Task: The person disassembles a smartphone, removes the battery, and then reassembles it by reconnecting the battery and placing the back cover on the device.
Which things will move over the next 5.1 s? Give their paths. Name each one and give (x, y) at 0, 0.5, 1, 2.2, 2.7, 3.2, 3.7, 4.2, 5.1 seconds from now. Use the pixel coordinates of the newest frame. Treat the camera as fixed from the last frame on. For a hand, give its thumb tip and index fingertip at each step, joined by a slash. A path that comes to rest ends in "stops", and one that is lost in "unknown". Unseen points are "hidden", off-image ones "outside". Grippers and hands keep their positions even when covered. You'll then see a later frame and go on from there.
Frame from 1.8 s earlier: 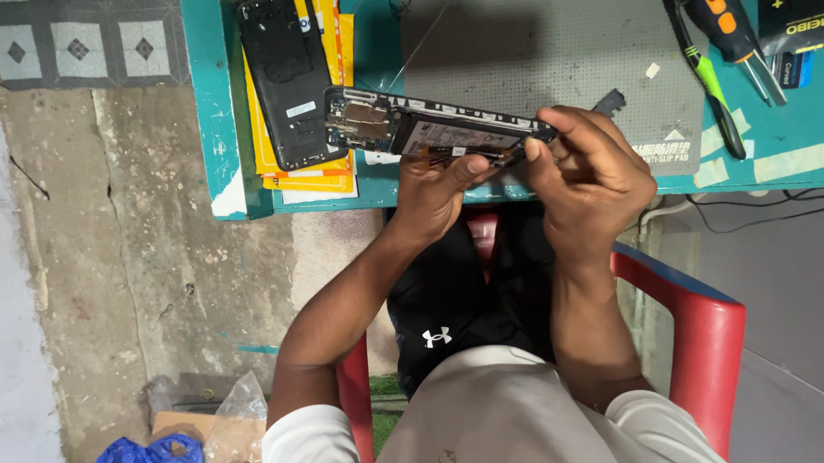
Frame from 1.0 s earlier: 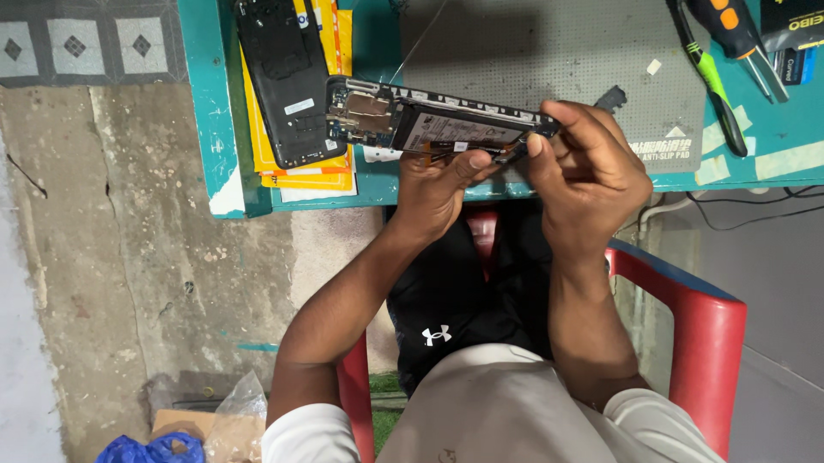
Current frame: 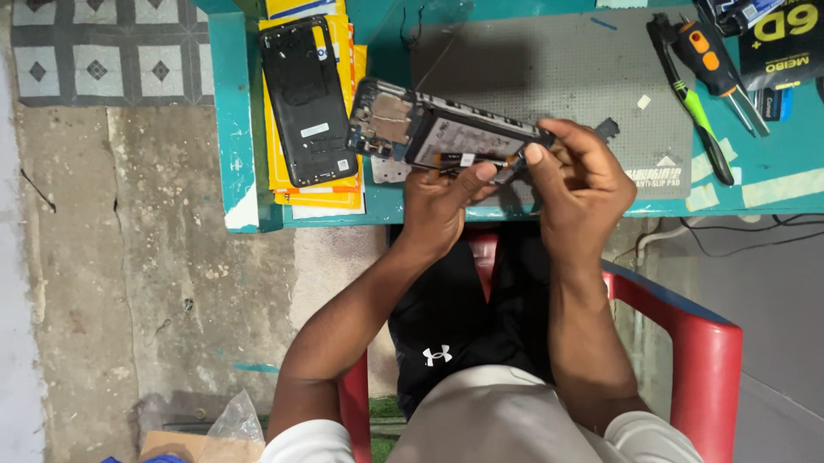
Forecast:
opened Samsung smartphone: (445, 132) (447, 131) (444, 115) (450, 113) (451, 113) (455, 113) (456, 113) (454, 113) (444, 117)
small black speaker cover strip: (604, 131) (604, 131) hidden (504, 169) (502, 171) (502, 172) (503, 174) (517, 174) (561, 160)
left hand: (486, 169)/(485, 152) (486, 165)/(489, 155) (478, 156)/(478, 147) (476, 149)/(485, 140) (476, 152)/(485, 140) (474, 153)/(487, 142) (474, 153)/(486, 143) (472, 151)/(484, 139) (463, 147)/(474, 140)
right hand: (531, 148)/(546, 123) (529, 152)/(546, 123) (550, 151)/(585, 111) (477, 193)/(565, 136) (475, 198)/(561, 137) (475, 201)/(558, 140) (478, 203)/(556, 142) (495, 207)/(580, 145) (562, 188)/(600, 123)

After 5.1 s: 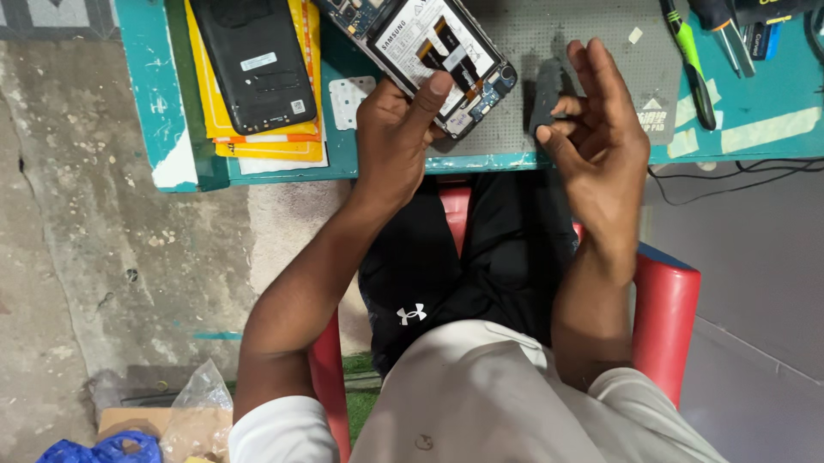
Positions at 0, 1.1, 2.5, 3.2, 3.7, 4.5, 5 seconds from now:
opened Samsung smartphone: (415, 45) (428, 50) (436, 54) (437, 46) (439, 48) (443, 52) (441, 45)
small black speaker cover strip: (546, 99) (562, 106) (561, 127) (484, 124) (483, 121) (482, 121) (484, 110)
left hand: (438, 83)/(449, 76) (457, 93)/(460, 79) (476, 110)/(470, 90) (463, 89)/(470, 80) (467, 90)/(472, 80) (472, 94)/(475, 89) (469, 90)/(469, 78)
right hand: (543, 133)/(590, 55) (550, 133)/(589, 63) (561, 168)/(558, 94) (453, 153)/(499, 118) (447, 149)/(494, 116) (456, 150)/(491, 115) (453, 145)/(489, 109)

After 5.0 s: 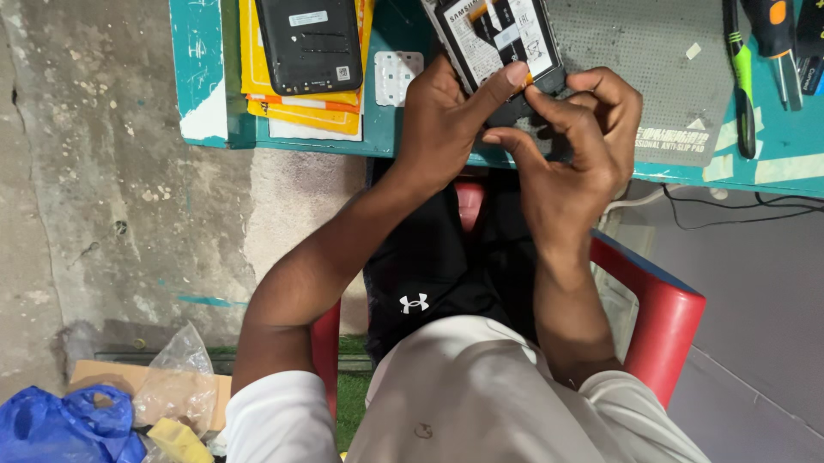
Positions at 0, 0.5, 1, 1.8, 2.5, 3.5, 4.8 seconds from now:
opened Samsung smartphone: (491, 26) (485, 29) (505, 28) (513, 36) (517, 36) (494, 24) (574, 41)
small black speaker cover strip: (525, 99) (520, 99) (540, 102) (543, 107) (539, 116) (540, 112) (639, 71)
left hand: (514, 76)/(511, 65) (509, 76)/(513, 70) (515, 112)/(506, 63) (520, 120)/(513, 74) (522, 124)/(517, 71) (522, 77)/(525, 43) outside
right hand: (486, 132)/(531, 98) (481, 135)/(529, 119) (528, 128)/(554, 99) (572, 98)/(580, 70) (571, 95)/(574, 76) (578, 77)/(581, 58) (644, 38)/(665, 13)

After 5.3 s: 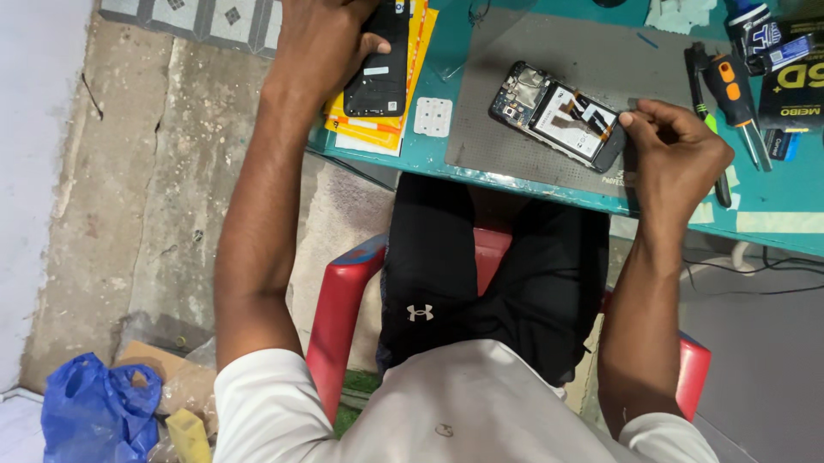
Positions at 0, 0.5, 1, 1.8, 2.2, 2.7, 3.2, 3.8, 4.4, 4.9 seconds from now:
black motherboard cover with camera lenses: hidden hidden (521, 108) (566, 143) (562, 157) (561, 161) (552, 163) (544, 183) (532, 104) (524, 103)
right hand: (627, 120)/(646, 102) (643, 113)/(655, 101) (662, 121)/(682, 106) (563, 174)/(613, 126) (563, 187)/(604, 144) (560, 191)/(603, 151) (571, 184)/(593, 175) (538, 215)/(556, 179) (525, 151)/(549, 108) (516, 143)/(541, 104)

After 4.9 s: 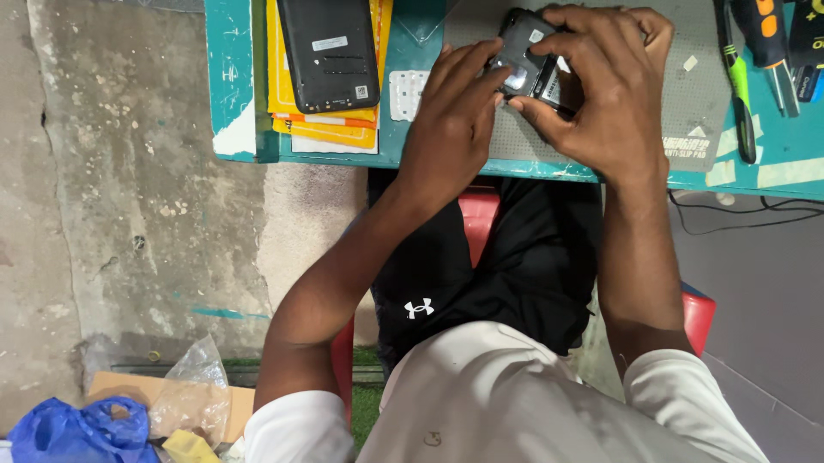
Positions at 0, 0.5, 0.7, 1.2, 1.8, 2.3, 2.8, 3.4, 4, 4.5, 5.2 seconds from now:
opened Samsung smartphone: (561, 77) (559, 76) (559, 77) (558, 75) (559, 71) (553, 73) (574, 74) (557, 161) (558, 204) (569, 225) (580, 235)
black motherboard cover with camera lenses: (523, 54) (522, 55) (521, 56) (521, 56) (522, 57) (520, 62) (536, 49) (546, 122) (555, 154) (558, 198) (582, 214)
left hand: (496, 97)/(507, 64) (495, 103)/(506, 72) (495, 103)/(507, 75) (495, 103)/(507, 77) (492, 107)/(506, 81) (488, 105)/(501, 86) (486, 81)/(468, 21) (525, 148)/(533, 137) (522, 160)/(531, 162) (527, 207)/(541, 179) (554, 239)/(562, 205)
right hand: (517, 110)/(546, 57) (515, 123)/(543, 59) (519, 116)/(543, 60) (535, 103)/(543, 62) (525, 106)/(543, 65) (523, 117)/(545, 67) (531, 105)/(561, 54) (539, 172)/(594, 121) (607, 178)/(622, 147) (606, 218)/(626, 189) (623, 221)/(622, 185)

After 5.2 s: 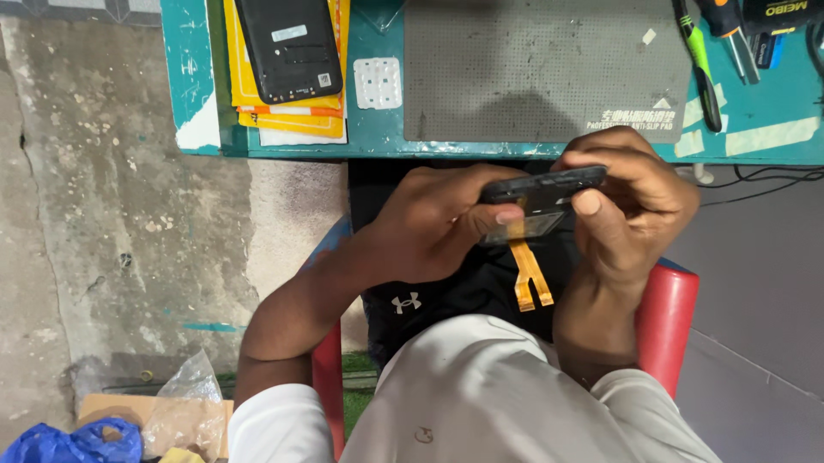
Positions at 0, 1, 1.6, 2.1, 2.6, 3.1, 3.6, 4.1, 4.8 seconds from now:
opened Samsung smartphone: (538, 208) (536, 215) (543, 205) (541, 202) (527, 197) (519, 197) (507, 191) (510, 184) (514, 186)
black motherboard cover with camera lenses: (543, 190) (541, 199) (560, 170) (557, 161) (538, 144) (528, 144) (512, 135) (516, 128) (518, 128)
left hand: (514, 215)/(521, 183) (511, 228)/(519, 193) (518, 216)/(536, 168) (507, 214)/(518, 135) (497, 169)/(513, 123) (500, 172)/(505, 122) (501, 160)/(495, 127) (500, 148)/(504, 123) (492, 143)/(506, 126)
right hand: (585, 194)/(583, 160) (580, 205)/(576, 174) (611, 166)/(587, 152) (607, 157)/(585, 150) (593, 166)/(569, 136) (567, 167)/(558, 133) (549, 157)/(541, 124) (534, 149)/(534, 127) (531, 163)/(557, 85)

